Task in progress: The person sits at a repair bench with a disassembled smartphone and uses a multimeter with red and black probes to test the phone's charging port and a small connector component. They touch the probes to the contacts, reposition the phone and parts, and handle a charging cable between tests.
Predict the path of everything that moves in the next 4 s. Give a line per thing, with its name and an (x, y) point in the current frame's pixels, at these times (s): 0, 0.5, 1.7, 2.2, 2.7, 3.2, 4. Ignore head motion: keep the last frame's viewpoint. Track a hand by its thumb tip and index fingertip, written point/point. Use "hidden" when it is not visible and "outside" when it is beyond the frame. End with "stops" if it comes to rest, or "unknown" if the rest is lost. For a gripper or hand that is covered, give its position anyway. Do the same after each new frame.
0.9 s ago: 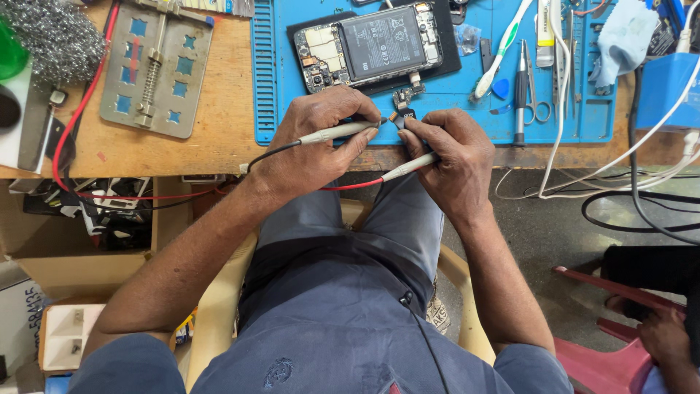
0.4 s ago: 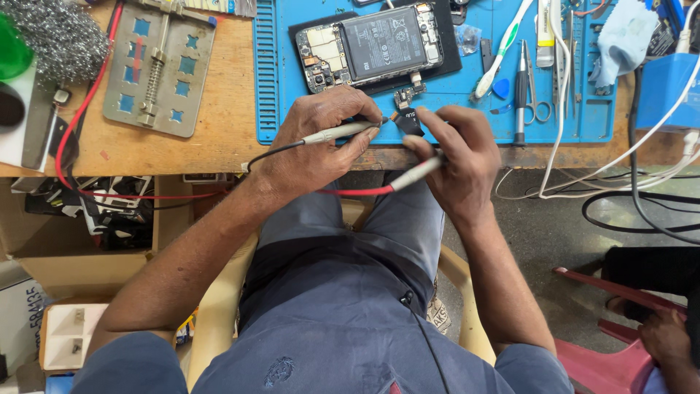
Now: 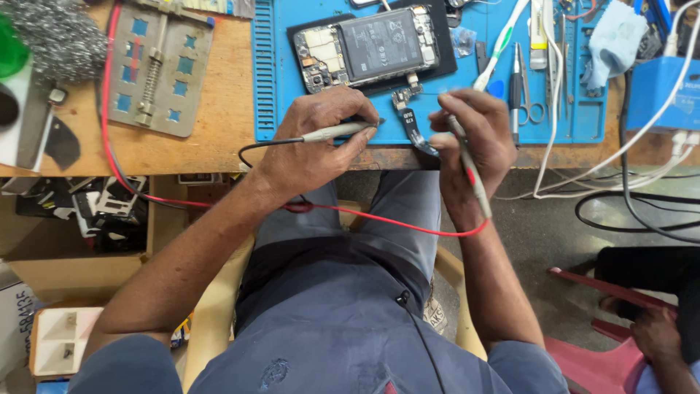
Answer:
multimeter probe with red lead: (469, 170) (447, 164) (415, 175) (415, 175) (415, 174) (431, 185) (495, 191)
multimeter probe with black lead: (338, 131) (341, 125) (335, 134) (331, 134) (331, 132) (336, 134) (316, 148)
black flex cable with charging port board: (410, 123) (410, 123) (402, 111) stops
left hand: (373, 130)/(370, 120) (373, 128)/(371, 116) (368, 131)/(368, 120) (367, 130)/(367, 119) (367, 130)/(367, 119) (369, 131)/(368, 122) (361, 146)/(363, 135)
right hand: (442, 132)/(448, 103) (416, 140)/(417, 125) (395, 142)/(395, 127) (394, 142)/(395, 127) (394, 140)/(396, 127) (399, 160)/(406, 122) (474, 129)/(468, 124)

